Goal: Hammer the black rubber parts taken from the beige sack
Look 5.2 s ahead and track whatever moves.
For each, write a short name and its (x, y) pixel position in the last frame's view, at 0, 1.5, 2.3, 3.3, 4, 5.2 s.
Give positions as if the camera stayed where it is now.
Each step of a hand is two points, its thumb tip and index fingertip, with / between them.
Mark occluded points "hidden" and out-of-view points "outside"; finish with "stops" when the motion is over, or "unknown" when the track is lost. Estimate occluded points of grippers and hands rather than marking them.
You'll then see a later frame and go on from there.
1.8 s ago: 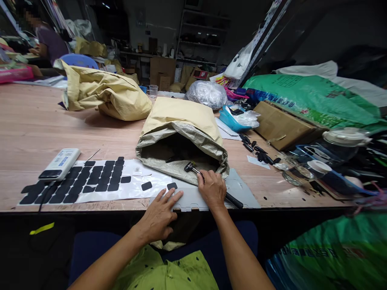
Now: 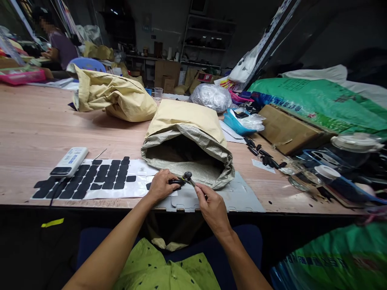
small black-handled hammer: (198, 188) (209, 182) (209, 181) (199, 187) (190, 187) (211, 182)
left hand: (179, 185)/(179, 180) (173, 225)/(174, 221) (179, 159)/(182, 155) (176, 184)/(177, 180) (176, 185)/(177, 181) (174, 233)/(177, 226)
right hand: (196, 188)/(192, 184) (200, 173)/(200, 172) (200, 173)/(200, 172) (198, 188)/(194, 179) (191, 187)/(186, 179) (202, 173)/(202, 170)

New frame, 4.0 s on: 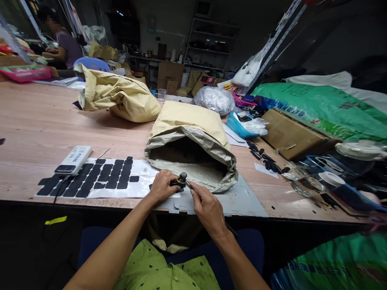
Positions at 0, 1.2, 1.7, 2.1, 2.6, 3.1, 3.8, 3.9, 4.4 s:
small black-handled hammer: (193, 188) (214, 184) (214, 186) (213, 185) (214, 184) (214, 178) (201, 191) (197, 192) (209, 184)
left hand: (178, 186)/(179, 182) (175, 235)/(178, 228) (192, 156)/(187, 158) unknown
right hand: (194, 189)/(189, 181) (205, 176)/(204, 172) (205, 176)/(204, 172) (204, 176)/(203, 172) (205, 176)/(204, 173) (211, 176)/(207, 171) (202, 194)/(196, 186) (199, 194)/(193, 186) (202, 177)/(199, 174)

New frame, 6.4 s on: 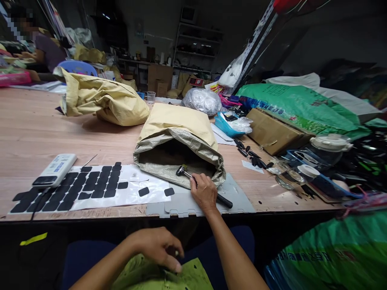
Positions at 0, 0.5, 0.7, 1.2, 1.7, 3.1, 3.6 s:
black rubber part: hidden hidden hidden (172, 172) (173, 188) (175, 190) (176, 205)
right hand: (193, 178)/(192, 175) (193, 178)/(192, 176) (193, 178)/(192, 176) (197, 176)/(195, 173) (200, 186)/(197, 178) (198, 180)/(196, 177) (196, 180)/(196, 176)

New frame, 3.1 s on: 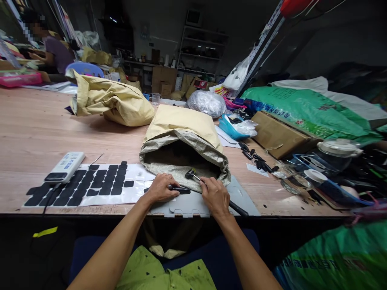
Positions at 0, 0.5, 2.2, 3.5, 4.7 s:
small black-handled hammer: (213, 191) (210, 190) (211, 190) (199, 195) (213, 188)
black rubber part: (180, 190) (181, 204) hidden hidden hidden
left hand: (178, 192)/(179, 188) (178, 210)/(180, 205) unknown
right hand: (202, 181)/(200, 178) (201, 181)/(200, 177) (201, 181)/(201, 179) (199, 197)/(194, 190) (203, 177)/(202, 174)

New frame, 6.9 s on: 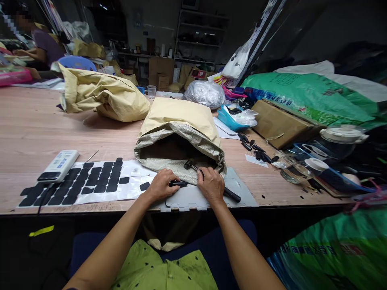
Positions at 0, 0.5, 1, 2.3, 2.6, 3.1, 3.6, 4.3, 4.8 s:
small black-handled hammer: (210, 181) (210, 182) (195, 186) (208, 182) stops
black rubber part: (178, 184) (177, 182) (178, 181) (178, 183) (180, 203) hidden hidden hidden hidden
left hand: (178, 187)/(180, 183) (177, 184)/(177, 182) (178, 184)/(178, 181) (179, 186)/(177, 183) (181, 210)/(180, 202) (170, 228)/(171, 220) (172, 228)/(173, 224) (186, 153)/(187, 149) (180, 183)/(179, 176)
right hand: (199, 172)/(199, 169) (200, 171)/(199, 170) (196, 189)/(192, 183) (198, 173)/(198, 171) stops

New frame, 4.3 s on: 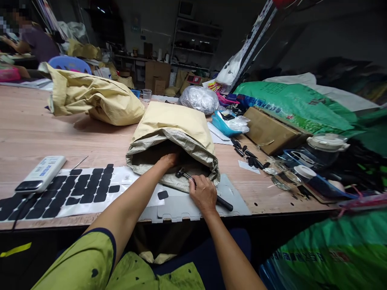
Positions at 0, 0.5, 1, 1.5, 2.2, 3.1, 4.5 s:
small black-handled hammer: (202, 189) (202, 189) (201, 187) (190, 202) (191, 188) (203, 189) (201, 188)
left hand: (180, 159)/(181, 155) (173, 191)/(172, 183) (172, 192)/(171, 189) (172, 192)/(172, 189) (172, 193)/(172, 189) (162, 240)/(162, 234) (163, 156)/(160, 156)
right hand: (191, 180)/(192, 179) (192, 180)/(192, 179) (196, 182)/(194, 180) (189, 202)/(186, 199) (190, 186)/(187, 185) (192, 178)/(192, 177) (192, 178)/(192, 177)

